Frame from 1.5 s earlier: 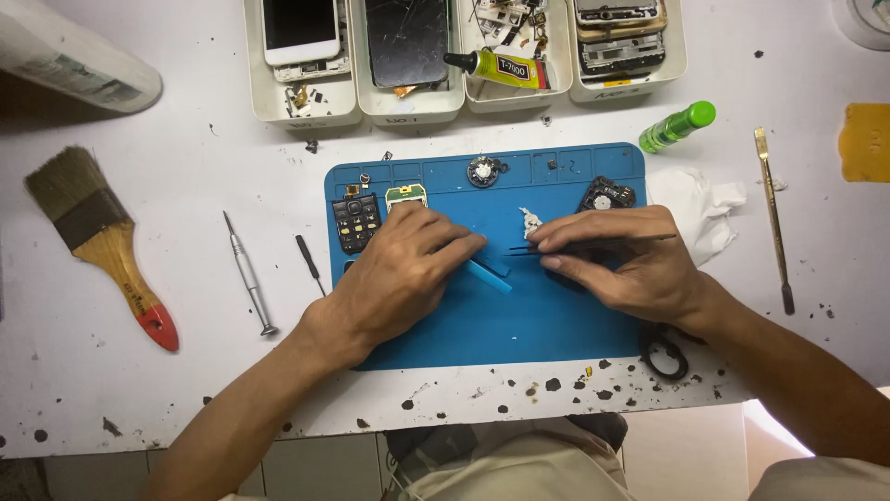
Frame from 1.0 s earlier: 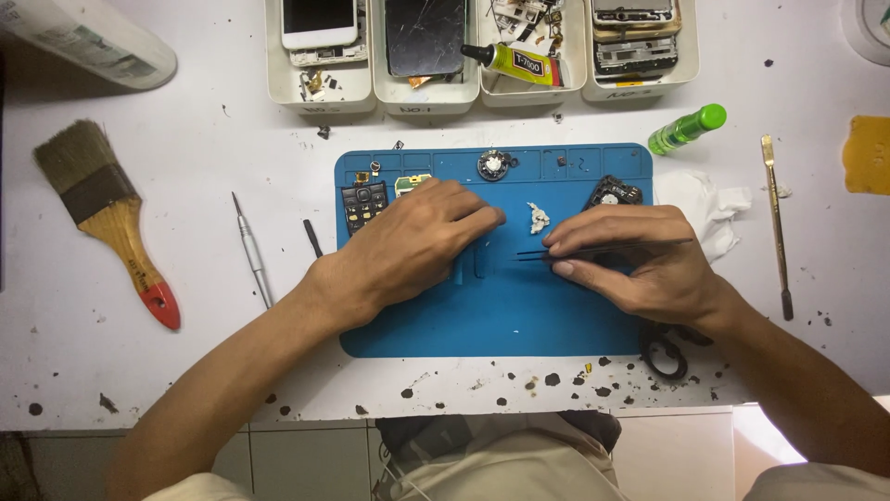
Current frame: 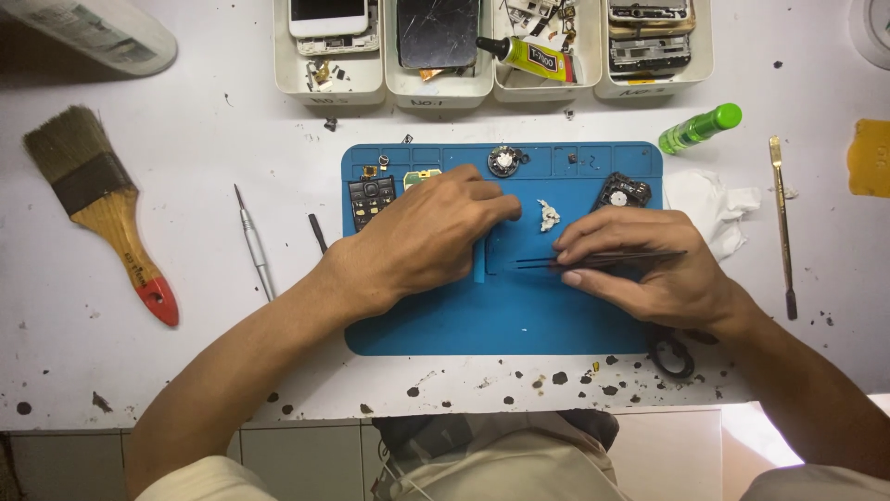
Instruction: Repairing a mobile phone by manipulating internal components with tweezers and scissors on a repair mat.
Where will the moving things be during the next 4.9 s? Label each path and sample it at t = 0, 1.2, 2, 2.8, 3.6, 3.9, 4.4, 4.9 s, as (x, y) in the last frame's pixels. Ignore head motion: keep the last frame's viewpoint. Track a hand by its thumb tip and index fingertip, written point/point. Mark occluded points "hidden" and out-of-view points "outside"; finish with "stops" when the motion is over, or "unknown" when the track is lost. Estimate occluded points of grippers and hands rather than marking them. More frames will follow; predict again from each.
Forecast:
blue plastic phone frame: (483, 248) (496, 249) (495, 249) (486, 274) (499, 280) stops
black tweezers: (598, 259) (585, 267) (589, 263) (617, 315) (608, 327) stops
left hand: (471, 216)/(511, 220) (479, 224)/(510, 219) (482, 229)/(509, 216) (488, 246)/(482, 250) (483, 267)/(476, 277) (479, 266)/(468, 285) (486, 263)/(487, 279) (489, 262)/(485, 278)
right hand: (568, 272)/(558, 261) (550, 274)/(545, 274) (555, 269)/(552, 269) (583, 318)/(588, 294) (550, 315)/(557, 299) (549, 314)/(553, 300) (556, 310)/(554, 307) (557, 310)/(554, 304)

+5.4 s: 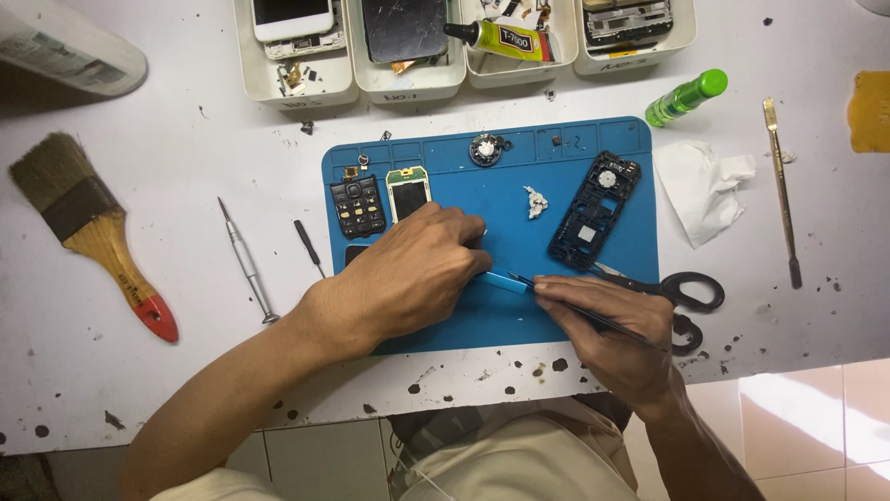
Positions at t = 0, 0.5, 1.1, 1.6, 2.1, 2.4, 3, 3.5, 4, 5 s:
black tweezers: (591, 313) (586, 313) (583, 314) stops
right hand: (545, 298)/(539, 290) (536, 296)/(531, 290) (536, 294)/(531, 289) (531, 294)/(524, 284) stops

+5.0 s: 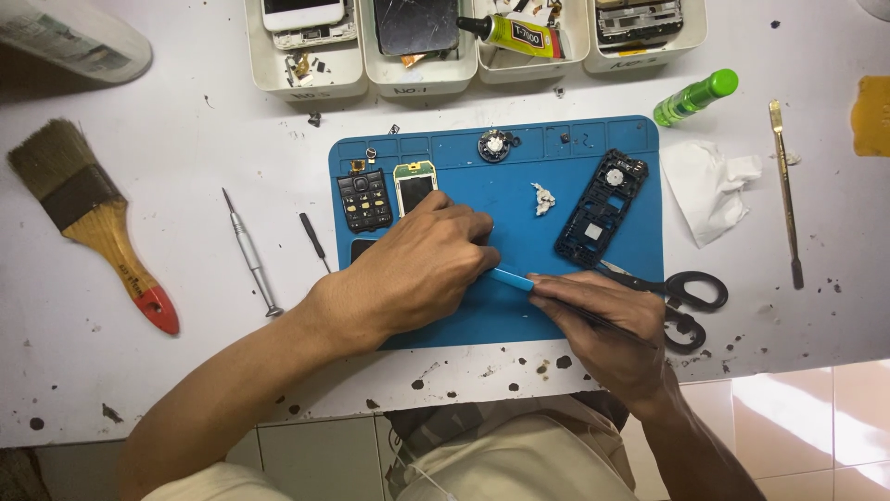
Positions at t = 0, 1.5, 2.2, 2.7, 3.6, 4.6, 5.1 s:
blue plastic phone frame: (499, 276) (497, 274) (497, 276) (498, 275) (493, 270) (502, 246) (489, 264)
black tweezers: (584, 312) (582, 309) (587, 309) (589, 309) (629, 309) (645, 322) (610, 281)
left hand: (480, 258)/(483, 270) (482, 254)/(480, 268) (484, 256)/(479, 270) (482, 254)/(480, 268) (470, 263)/(484, 260) (477, 249)/(496, 229) (473, 275)/(493, 266)
right hand: (535, 293)/(531, 283) (535, 290)/(531, 279) (540, 290)/(536, 281) (540, 289)/(536, 281) (584, 299)/(587, 284) (599, 317)/(604, 304) (592, 327)/(580, 266)

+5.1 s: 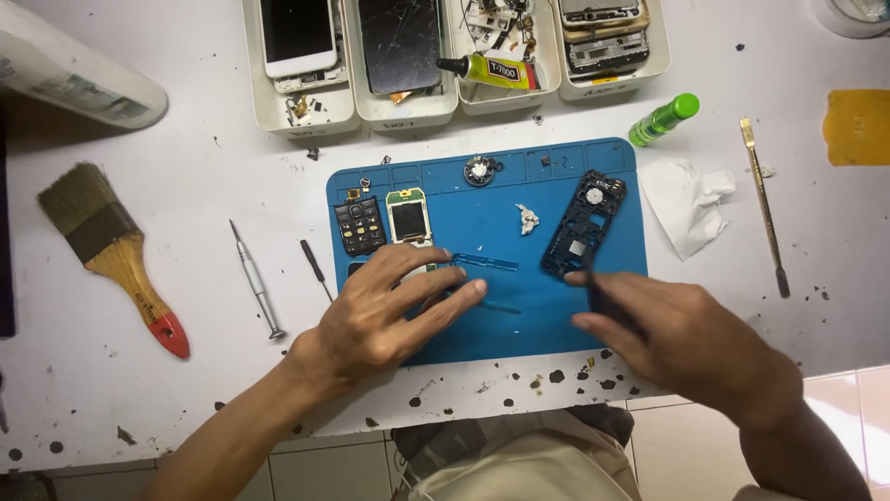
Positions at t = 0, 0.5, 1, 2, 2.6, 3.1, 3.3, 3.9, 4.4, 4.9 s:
blue plastic phone frame: (476, 281) (473, 281) (485, 266) (488, 244) (489, 243) (489, 244) (487, 246) (488, 247) (480, 248) (475, 256)
black tweezers: (601, 295) (533, 299) stops
small crumpled white tissue wad: (527, 218) (527, 218) (526, 227) (504, 231) hidden hidden hidden hidden hidden (489, 254)
left hand: (462, 292)/(479, 283) (458, 289)/(472, 288) (462, 277)/(488, 266) (464, 239)/(478, 234) (459, 239)/(475, 239) (460, 241)/(476, 240) (461, 239)/(475, 241) (458, 243)/(473, 243) stops
right hand: (582, 340)/(568, 281) (541, 309)/(531, 268) (528, 222)/(517, 218) (517, 236)/(506, 227) (505, 232)/(499, 232) (498, 233)/(493, 236) (504, 236)/(501, 236) (508, 239)/(501, 243) (528, 225)/(519, 220) (513, 255)/(492, 253)

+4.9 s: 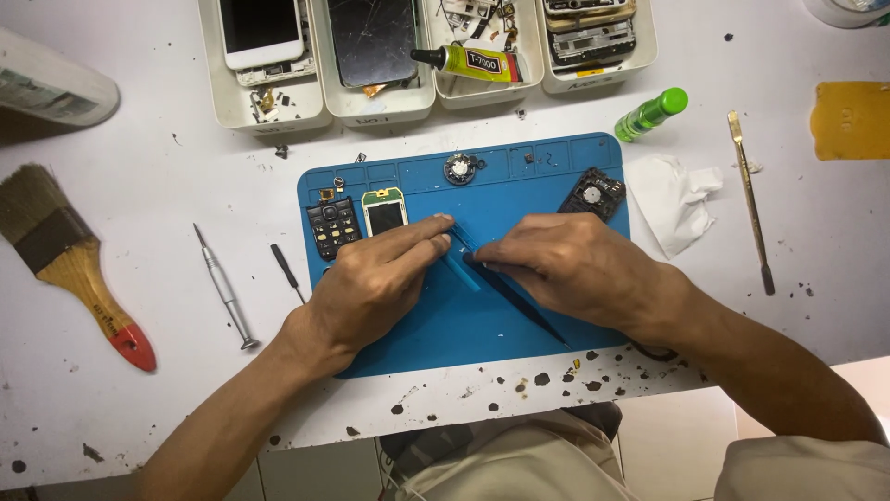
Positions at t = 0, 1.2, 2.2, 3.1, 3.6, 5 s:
left hand: (436, 243)/(452, 248) (438, 245)/(456, 247) (442, 226)/(462, 228) (435, 214)/(457, 223) stops
right hand: (499, 258)/(476, 257) (495, 251)/(478, 228) (476, 254)/(462, 252) (458, 266)/(461, 268) (457, 271)/(464, 269) (459, 248)/(454, 250)

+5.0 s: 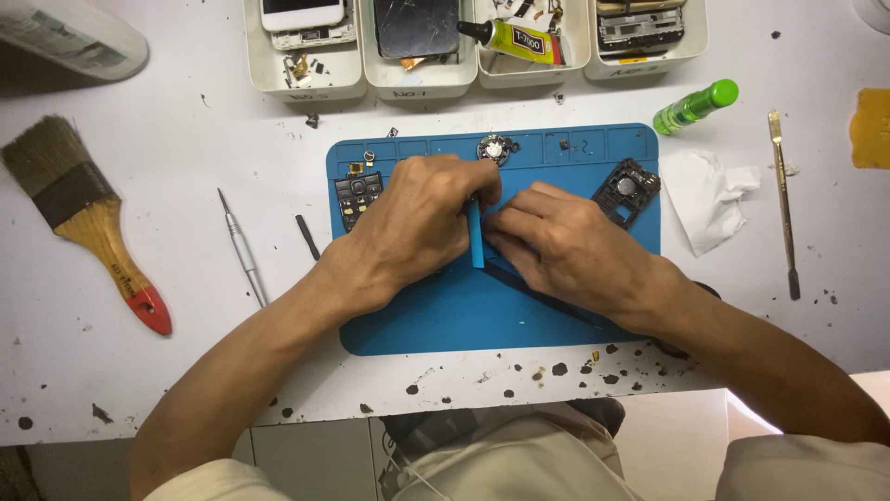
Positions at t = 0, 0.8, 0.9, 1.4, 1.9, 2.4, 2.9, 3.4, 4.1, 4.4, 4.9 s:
black tweezers: (542, 298) (542, 298) (542, 298) (542, 298) (582, 280) (592, 185) (584, 199) (572, 218) (573, 222) stops
small crumpled white tissue wad: hidden (491, 228) (498, 226) (534, 218) (539, 219) hidden hidden hidden hidden hidden hidden
left hand: (459, 195)/(492, 201) (460, 194)/(491, 205) (458, 191)/(489, 204) (448, 199)/(483, 204) (464, 198)/(487, 208) (467, 202)/(488, 211) (458, 214)/(493, 209) (461, 208)/(502, 205) (486, 267)/(481, 206) (499, 268)/(494, 207) (491, 260)/(497, 203)
right hand: (487, 231)/(483, 233) (494, 221)/(489, 223) (495, 232)/(491, 234) (543, 230)/(541, 207) (609, 313)/(601, 306) (548, 224)/(548, 198) (532, 232)/(526, 215) (518, 231)/(504, 230) (517, 239)/(513, 231) stops

